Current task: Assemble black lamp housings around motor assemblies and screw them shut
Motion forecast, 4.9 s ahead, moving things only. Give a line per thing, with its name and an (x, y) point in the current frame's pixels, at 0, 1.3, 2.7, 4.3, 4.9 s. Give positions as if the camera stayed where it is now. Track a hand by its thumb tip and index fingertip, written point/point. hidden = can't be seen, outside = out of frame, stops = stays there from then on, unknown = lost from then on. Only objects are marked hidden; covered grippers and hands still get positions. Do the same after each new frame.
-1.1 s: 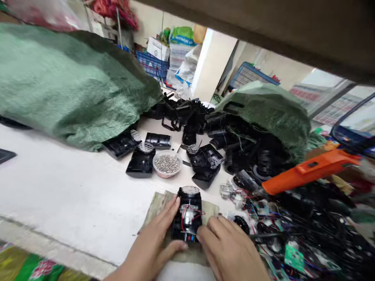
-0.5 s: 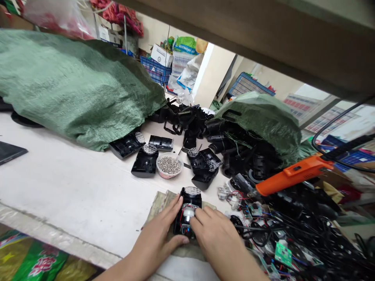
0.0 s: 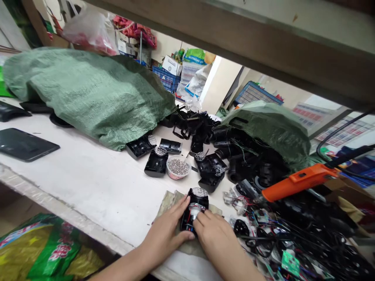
left hand: (190, 233)/(191, 196) (200, 229)/(208, 226) (198, 238)/(206, 233) (201, 236)/(205, 228) (203, 232)/(203, 228)
right hand: (198, 227)/(197, 229) (218, 216)/(215, 223) (215, 230)/(211, 237) (215, 236)/(207, 229) (218, 206)/(211, 211)

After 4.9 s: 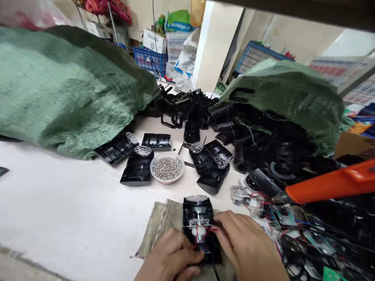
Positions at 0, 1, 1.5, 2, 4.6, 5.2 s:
black lamp housing with motor assembly: (200, 228) (199, 226) (198, 233) (195, 245) (209, 257) (211, 255)
black housing cover half: hidden hidden (243, 148) (225, 153) (212, 250) (214, 248)
left hand: (202, 273)/(204, 258) (197, 266)/(205, 257) unknown
right hand: (222, 224)/(214, 230) (221, 232)/(213, 233) (234, 156)/(239, 152) (244, 153)/(235, 144) (199, 273)/(236, 245) (202, 268)/(238, 245)

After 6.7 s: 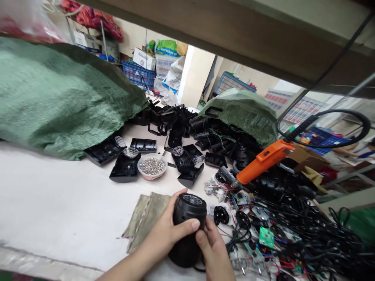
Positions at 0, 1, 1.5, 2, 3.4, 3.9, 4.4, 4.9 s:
black lamp housing with motor assembly: (187, 230) (180, 216) (188, 222) (189, 223) (197, 235) (190, 228) (175, 221) (175, 220)
black housing cover half: (190, 233) (182, 213) (189, 227) (189, 226) (196, 234) (190, 226) (176, 218) (176, 216)
left hand: (199, 219)/(187, 190) (185, 193)/(179, 185) (189, 242)/(177, 184) (186, 188)/(190, 190) (196, 226)/(196, 209) (190, 245)/(188, 202) (156, 187)/(157, 170) (160, 163)/(158, 168)
right hand: (199, 227)/(196, 206) (198, 236)/(197, 244) unknown

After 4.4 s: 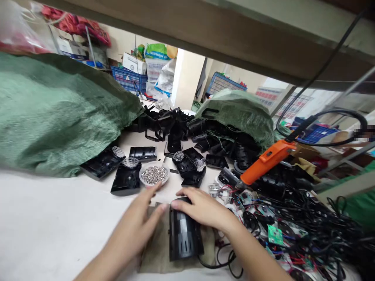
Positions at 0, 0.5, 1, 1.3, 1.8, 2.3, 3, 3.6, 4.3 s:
left hand: (164, 199)/(161, 180) (163, 171)/(161, 176) (168, 192)/(171, 195) (167, 197)/(168, 201) (167, 206)/(171, 209) (160, 201)/(163, 206) (173, 208)/(174, 211) (177, 208)/(182, 209) (165, 214)/(171, 199)
right hand: (173, 199)/(174, 195) (160, 170)/(163, 167) (203, 201)/(201, 208) (196, 210)/(190, 208) (197, 228)/(191, 205) (198, 217)/(190, 202) (157, 176)/(160, 171) (156, 170)/(159, 166) (157, 164)/(159, 162)

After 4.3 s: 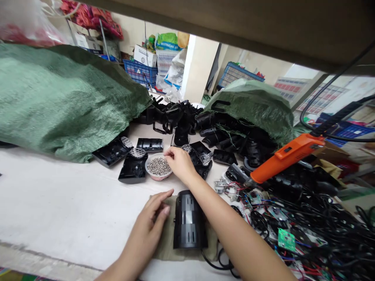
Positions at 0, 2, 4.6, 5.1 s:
black housing cover half: (190, 219) (189, 219) (190, 227) (196, 220)
orange electric screwdriver: (285, 158) (285, 158) (274, 155) (247, 177)
left hand: (168, 206)/(174, 192) (168, 259)/(176, 232) (194, 225)/(180, 200) (196, 235)/(183, 194)

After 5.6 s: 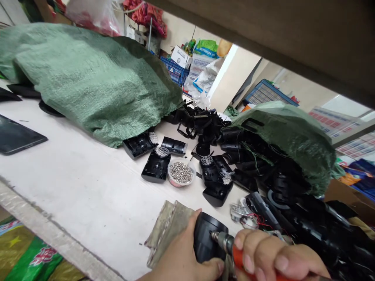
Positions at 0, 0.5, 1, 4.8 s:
black lamp housing with motor assembly: (209, 240) (203, 252) (204, 253) hidden
black housing cover half: (212, 238) (207, 251) (207, 252) hidden
orange electric screwdriver: (252, 259) outside outside (350, 218)
left hand: (215, 260)/(200, 209) (213, 248)/(197, 208) (213, 249)/(195, 208) unknown
right hand: (302, 276)/(283, 276) outside outside/(296, 268) (234, 143)/(228, 143)

